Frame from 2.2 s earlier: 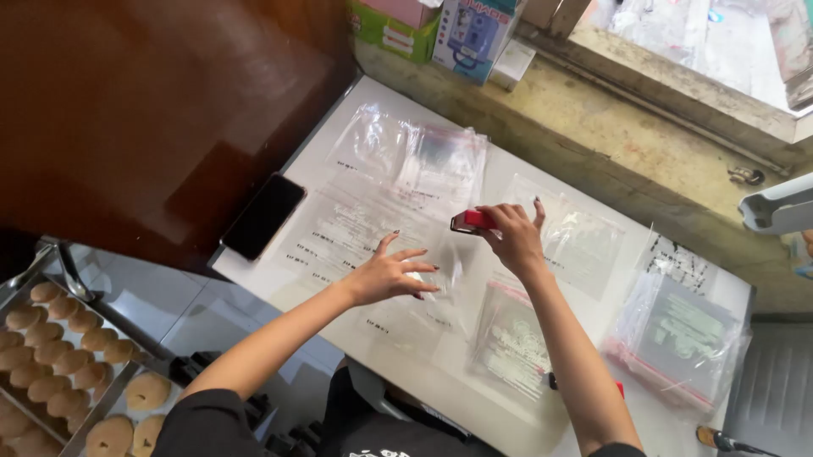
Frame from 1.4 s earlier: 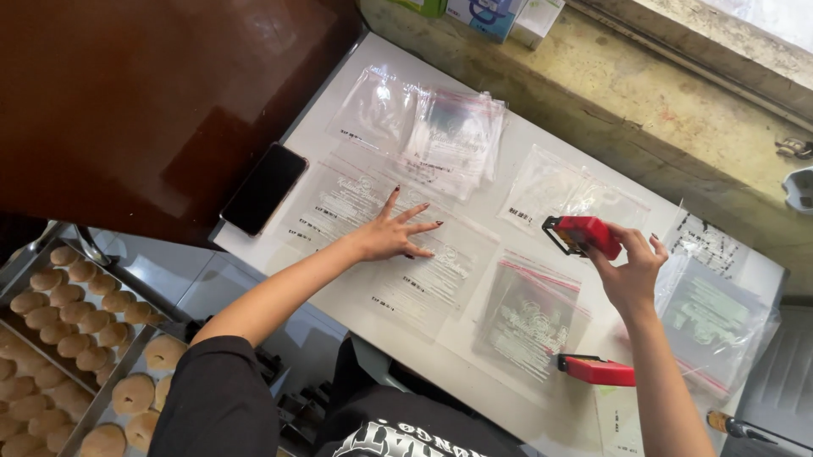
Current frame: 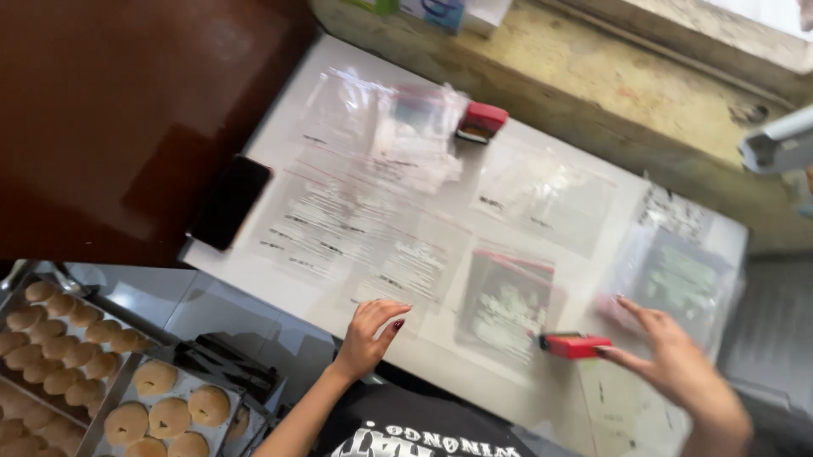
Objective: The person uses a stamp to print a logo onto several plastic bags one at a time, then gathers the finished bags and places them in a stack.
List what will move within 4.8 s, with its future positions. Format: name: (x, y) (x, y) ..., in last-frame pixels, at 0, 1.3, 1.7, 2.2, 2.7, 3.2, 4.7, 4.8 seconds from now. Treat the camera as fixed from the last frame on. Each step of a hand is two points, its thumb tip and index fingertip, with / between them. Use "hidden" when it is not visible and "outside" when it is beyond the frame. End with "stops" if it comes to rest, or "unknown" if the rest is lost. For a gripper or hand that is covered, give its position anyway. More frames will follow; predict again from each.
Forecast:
bright red self-inking stamp: (575, 345) (528, 341) (550, 341) (626, 345) (633, 322) stops
clear printed plastic bag: (506, 305) (520, 294) (517, 295) (532, 306) (520, 308) (442, 312) (426, 272) (433, 279)
left hand: (403, 325)/(409, 309) (501, 304)/(504, 286) (503, 301)/(505, 284) (509, 303)/(516, 284) (493, 325)/(503, 288) (414, 299)/(426, 287) (386, 246)/(379, 241) (389, 259)/(387, 251)
right hand: (606, 356)/(620, 301) (497, 341)/(522, 327) (527, 338)/(554, 327) (601, 335)/(645, 323) (539, 336)/(538, 319) (478, 321)/(471, 300) (460, 282)/(468, 270) (453, 287)/(461, 275)

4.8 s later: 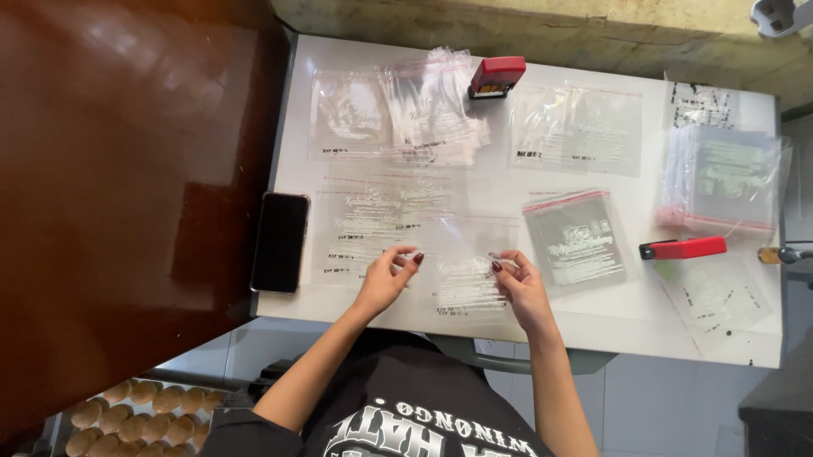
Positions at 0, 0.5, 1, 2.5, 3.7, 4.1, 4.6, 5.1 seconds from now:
clear printed plastic bag: (473, 269) (483, 271) (481, 254) (481, 249) (477, 247) (480, 240) (472, 247) (474, 259)
left hand: (421, 261)/(415, 253) (447, 253)/(441, 266) (451, 255)/(446, 246) (452, 247)/(438, 239) (449, 239)/(426, 224) (419, 263)/(415, 255) (408, 275)/(404, 266) (347, 222)/(339, 211)
right hand: (493, 268)/(497, 254) (518, 256)/(512, 265) (505, 247)/(507, 246) (508, 237)/(513, 234) (521, 231)/(517, 218) (524, 241)/(523, 227) (503, 250)/(505, 237) (480, 213)/(493, 198)

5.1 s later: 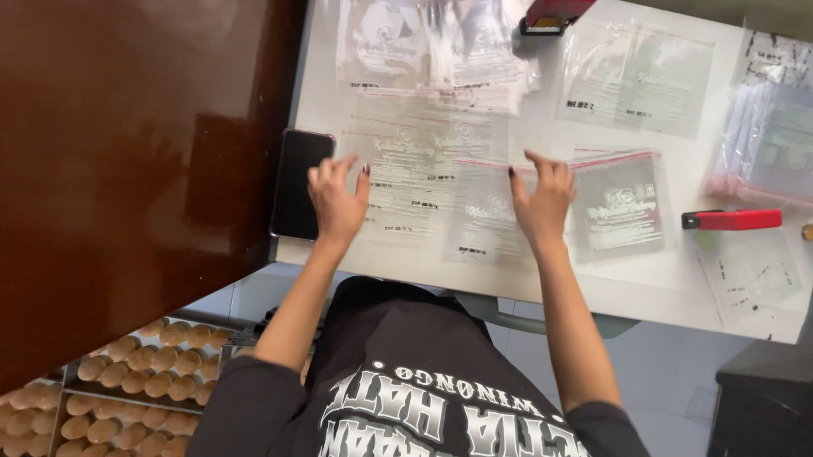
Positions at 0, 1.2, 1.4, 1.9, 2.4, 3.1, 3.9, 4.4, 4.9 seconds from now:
clear printed plastic bag: (387, 163) (385, 182) (393, 184) (414, 179) (479, 221) (499, 214) (512, 216) hidden hidden
clear printed plastic bag: (462, 140) (462, 140) (462, 140) (462, 140) (436, 157) (409, 175) (425, 154) (498, 216) (500, 209)
clear printed plastic bag: hidden hidden hidden hidden hidden (419, 189) (419, 189) (400, 214) (413, 210)
left hand: (366, 172)/(358, 160) (362, 160)/(361, 145) (353, 159)/(354, 139) (360, 159)/(366, 144) (440, 200)/(448, 183) (410, 154)/(395, 129) (395, 154)/(390, 138) (380, 186)/(361, 157) (387, 195)/(365, 160)
right hand: (509, 172)/(524, 156) (509, 247)/(531, 219) (466, 240)/(481, 218) (466, 238)/(481, 212) (516, 236)/(521, 209) (521, 235)/(534, 220) (447, 156)/(455, 135) (527, 216)/(528, 213) (520, 208)/(528, 202)

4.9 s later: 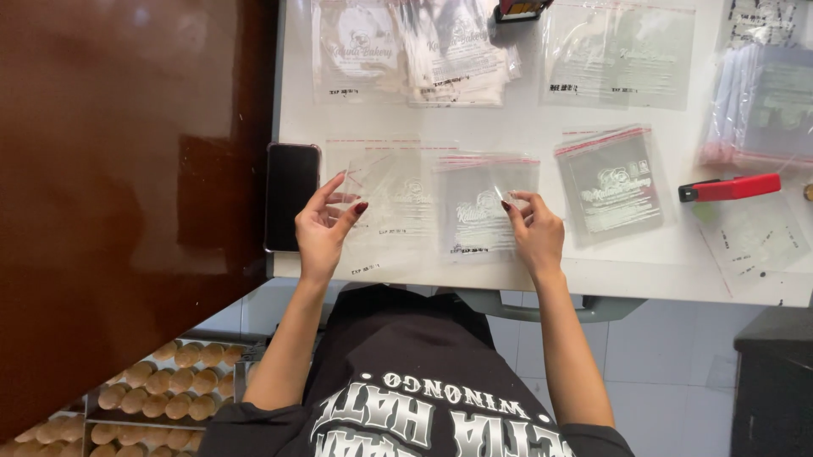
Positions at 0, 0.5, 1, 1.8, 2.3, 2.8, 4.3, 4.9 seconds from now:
clear printed plastic bag: (391, 222) (400, 226) (474, 219) (490, 217) (490, 217) hidden hidden hidden
clear printed plastic bag: hidden hidden (411, 194) (411, 194) (406, 204) (488, 212) hidden hidden
stack of clear printed bags: hidden hidden hidden (490, 217) (490, 217) (490, 217) (449, 213) (370, 207)
left hand: (368, 206)/(343, 174) (383, 216)/(355, 180) (422, 207)/(386, 168) (376, 185)/(374, 172) (365, 208)/(368, 185) (376, 199)/(375, 181) (408, 226)/(384, 197) (371, 229)/(348, 206)
right hand: (506, 204)/(514, 197) (505, 203)/(524, 194) (506, 227)/(502, 221) (534, 205)/(560, 192) (437, 199)/(433, 183) (507, 215)/(508, 201) (490, 229)/(501, 207) (503, 198)/(528, 164)

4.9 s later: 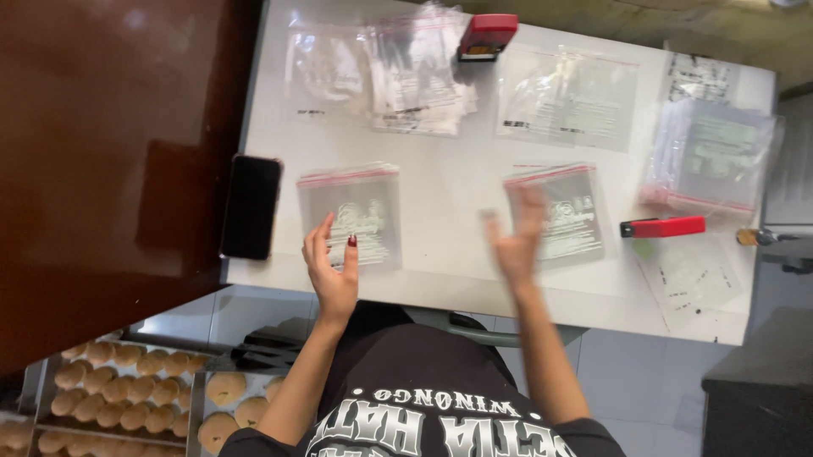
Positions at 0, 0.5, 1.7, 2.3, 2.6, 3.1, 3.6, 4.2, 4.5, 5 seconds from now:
bright red self-inking stamp: (663, 227) (627, 250) (555, 272) (526, 273) (528, 272) (526, 270) (511, 283) (545, 291) (530, 288) (517, 278)
stack of clear printed bags: (352, 218) (314, 224) stops
clear printed plastic bag: (559, 216) (559, 216) (321, 215) (311, 222) (311, 224) (311, 224) (311, 224) (311, 224) hidden hidden
clear printed plastic bag: hidden hidden (521, 220) (521, 220) (521, 220) (521, 220) (525, 225) (408, 222) (350, 227) (312, 228)
left hand: (356, 239)/(334, 215) (508, 216)/(517, 195) (291, 216)/(284, 190) (273, 214)/(261, 188) (272, 211)/(245, 183) (447, 219)/(448, 205) (500, 213)/(504, 203) (362, 200)/(362, 180) (308, 211)/(308, 197) (275, 210)/(271, 198)
right hand: (484, 216)/(509, 184) (582, 263)/(628, 238) (550, 272)/(593, 263) (519, 276)/(567, 262) (517, 272)/(565, 263) (508, 273)/(550, 261) (507, 277)/(544, 263) (560, 289)/(604, 281) (549, 286)/(591, 272) (518, 272)/(564, 262)

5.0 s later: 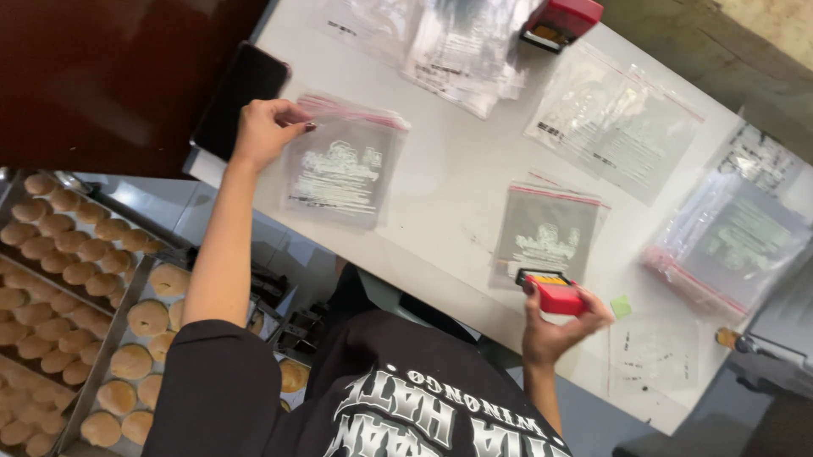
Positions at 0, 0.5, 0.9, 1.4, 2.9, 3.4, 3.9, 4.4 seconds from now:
bright red self-inking stamp: (551, 292) (522, 283) (580, 309) (590, 313) (538, 291) (583, 312) (523, 287) (506, 281)
clear printed plastic bag: (546, 237) (546, 237) (555, 245) (548, 242) (348, 159) (348, 159) hidden hidden
clear printed plastic bag: hidden hidden hidden hidden (538, 245) (543, 243) (372, 156) (354, 157)
left hand: (307, 132)/(307, 118) (344, 110)/(337, 86) (522, 246)/(527, 228) (516, 244)/(519, 230) (507, 236)/(513, 206) (508, 233)/(510, 212) (342, 152)/(341, 143) (428, 175)/(433, 155)
right hand: (528, 285)/(578, 292) (497, 278)/(538, 278) (560, 302)/(609, 316) (571, 301)/(622, 321) (516, 286)/(561, 290) (564, 301)/(613, 319) (492, 282)/(540, 282) (481, 276)/(525, 276)

